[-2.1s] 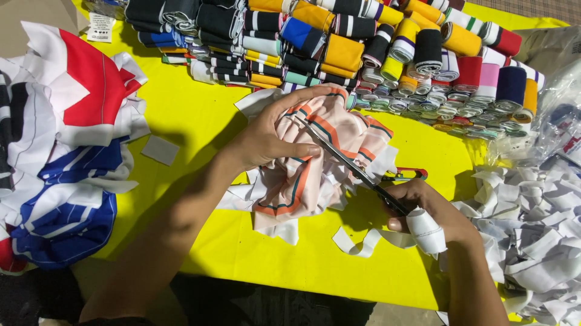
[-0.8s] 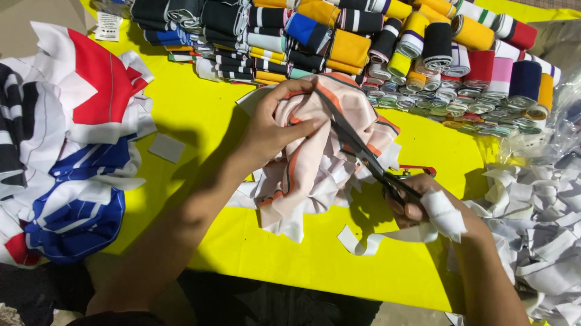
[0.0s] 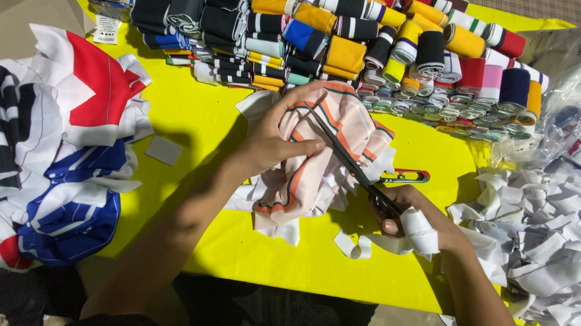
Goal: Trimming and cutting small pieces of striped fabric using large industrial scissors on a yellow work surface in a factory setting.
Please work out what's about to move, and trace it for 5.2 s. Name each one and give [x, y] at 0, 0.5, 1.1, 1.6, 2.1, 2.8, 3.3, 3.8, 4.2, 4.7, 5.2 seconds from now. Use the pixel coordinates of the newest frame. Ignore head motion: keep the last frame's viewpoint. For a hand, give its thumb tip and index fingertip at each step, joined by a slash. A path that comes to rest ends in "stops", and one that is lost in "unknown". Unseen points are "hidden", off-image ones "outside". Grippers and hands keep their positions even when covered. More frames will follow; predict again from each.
pink striped fabric: [320, 156] [320, 157] [323, 158] [325, 161] [324, 164] [324, 163] [324, 161] [323, 159] [325, 159] [306, 147] [333, 168]
large black scissors with cloth-wrapped handle: [363, 179] [369, 172] [369, 175] [368, 177] [367, 177] [367, 176] [371, 175] [369, 176] [368, 177] [381, 179] [419, 141]
left hand: [316, 145]/[314, 83] [329, 130]/[277, 72] [330, 142]/[339, 135] [332, 145]/[344, 147] [331, 145]/[343, 149] [327, 145]/[343, 149] [336, 147]/[337, 140] [316, 129]/[328, 132] [320, 134]/[326, 129] [273, 89]/[274, 104] [349, 170]/[331, 138]
right hand: [385, 225]/[379, 227] [395, 220]/[382, 221] [391, 223]/[382, 225] [389, 225]/[376, 222] [391, 223]/[378, 226] [385, 218]/[382, 227] [388, 213]/[387, 223] [390, 220]/[381, 226] [393, 221]/[381, 226] [442, 225]/[420, 223] [376, 192]/[389, 186]

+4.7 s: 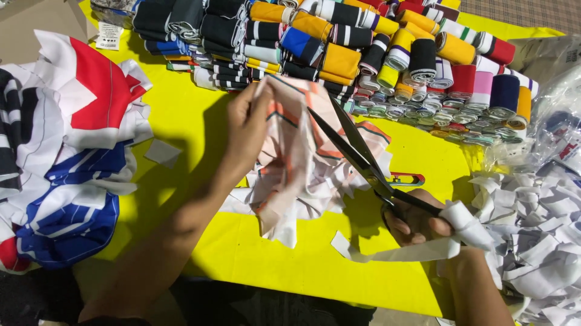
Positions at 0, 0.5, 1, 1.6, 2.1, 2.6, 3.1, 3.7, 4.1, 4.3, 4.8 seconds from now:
pink striped fabric: [304, 149] [331, 169] [335, 173] [337, 172] [333, 176] [333, 176] [332, 175] stops
large black scissors with cloth-wrapped handle: [378, 181] [414, 144] [424, 143] [439, 143] [415, 145] [397, 141] [398, 141] [410, 136] [416, 137] [418, 137] [404, 135]
left hand: [272, 92]/[273, 107] [346, 171]/[328, 140] [324, 150]/[329, 134] [341, 160]/[335, 107] [340, 182]/[366, 162] [337, 171]/[354, 171] [336, 167]/[352, 167] [339, 168]/[353, 168] [344, 182]/[353, 179] [349, 186]/[359, 175] [345, 170]/[349, 161]
right hand: [437, 225]/[416, 224] [373, 194]/[385, 188] [379, 175]/[389, 180] [386, 170]/[398, 174] [369, 185]/[387, 183] [356, 188]/[369, 183] [357, 188]/[369, 182] [367, 176]/[379, 175] [366, 175]/[384, 174] [370, 173]/[389, 173] [366, 173]/[370, 186]

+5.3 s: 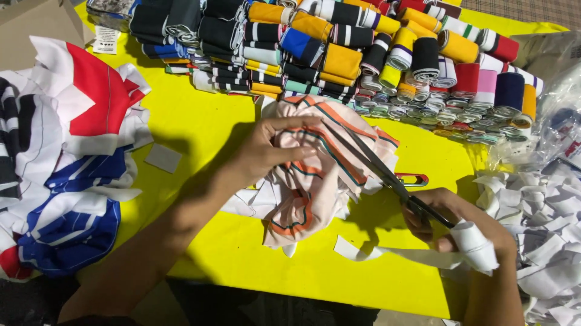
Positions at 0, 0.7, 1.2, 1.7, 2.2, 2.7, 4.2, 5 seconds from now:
large black scissors with cloth-wrapped handle: [392, 181] [376, 195] [375, 191] [368, 192] [372, 183] [367, 182] stops
left hand: [311, 155]/[318, 125] [325, 174]/[333, 141] [320, 175]/[330, 126] [326, 171]/[327, 114] [315, 153]/[292, 84] [320, 156]/[289, 94] [324, 161]/[297, 97] [314, 149]/[287, 96]
right hand: [435, 246]/[408, 217] [415, 244]/[399, 211] [414, 242]/[400, 203] [400, 238]/[394, 205] [399, 227]/[392, 209] [399, 228]/[389, 228] [388, 228]/[387, 231] [388, 234]/[380, 228]

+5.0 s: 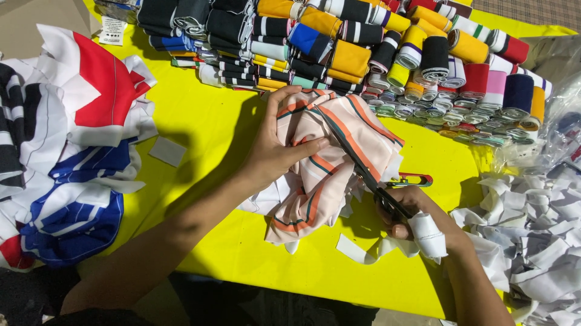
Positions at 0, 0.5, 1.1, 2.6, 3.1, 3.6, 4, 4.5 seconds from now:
left hand: [322, 144]/[296, 90] [324, 143]/[297, 89] [308, 125]/[274, 89] [328, 141]/[338, 142] [328, 142]/[336, 143] [302, 119]/[300, 99] [313, 89]/[334, 82] [341, 171]/[332, 133]
right hand: [393, 231]/[385, 226] [382, 228]/[379, 224] [395, 221]/[387, 228] [395, 235]/[377, 232] [387, 232]/[378, 232] [408, 226]/[391, 228] [425, 231]/[395, 234] [397, 227]/[375, 234]

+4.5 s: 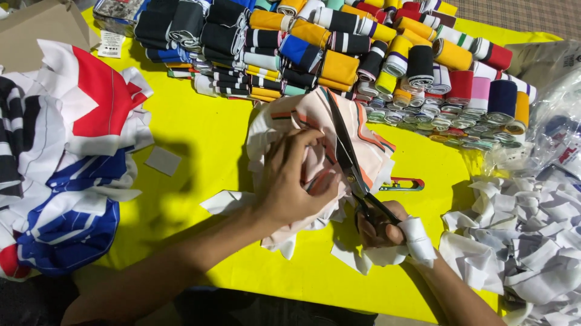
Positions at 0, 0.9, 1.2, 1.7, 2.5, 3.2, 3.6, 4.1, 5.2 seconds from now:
pink striped fabric: [325, 163] [323, 166] [322, 165] [322, 166] [321, 165] [320, 166] [320, 166] [319, 167] [320, 174]
left hand: [331, 174]/[320, 137] [325, 153]/[314, 140] [329, 155]/[320, 149] [322, 150]/[319, 155] [323, 151]/[317, 156] [323, 153]/[313, 158] [323, 157]/[313, 159] [296, 120]/[296, 102] [308, 135]/[310, 118]
right hand: [389, 229]/[368, 236] [372, 238]/[355, 238] [373, 243]/[357, 242] [373, 246]/[356, 242] [363, 242]/[358, 241] [367, 237]/[365, 237] [371, 243]/[364, 237] [390, 238]/[372, 235] [380, 245]/[373, 244]

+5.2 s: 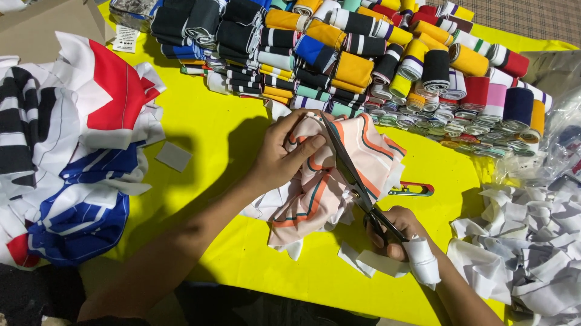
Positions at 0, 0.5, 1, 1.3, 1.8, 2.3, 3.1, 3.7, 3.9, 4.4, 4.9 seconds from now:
left hand: [322, 138]/[323, 121] [323, 139]/[328, 120] [323, 143]/[323, 125] [321, 144]/[316, 132] [321, 145]/[318, 131] [323, 149]/[317, 129] [323, 150]/[320, 122] [326, 154]/[323, 135] [326, 154]/[324, 134] [327, 158]/[327, 130] [327, 158]/[324, 135]

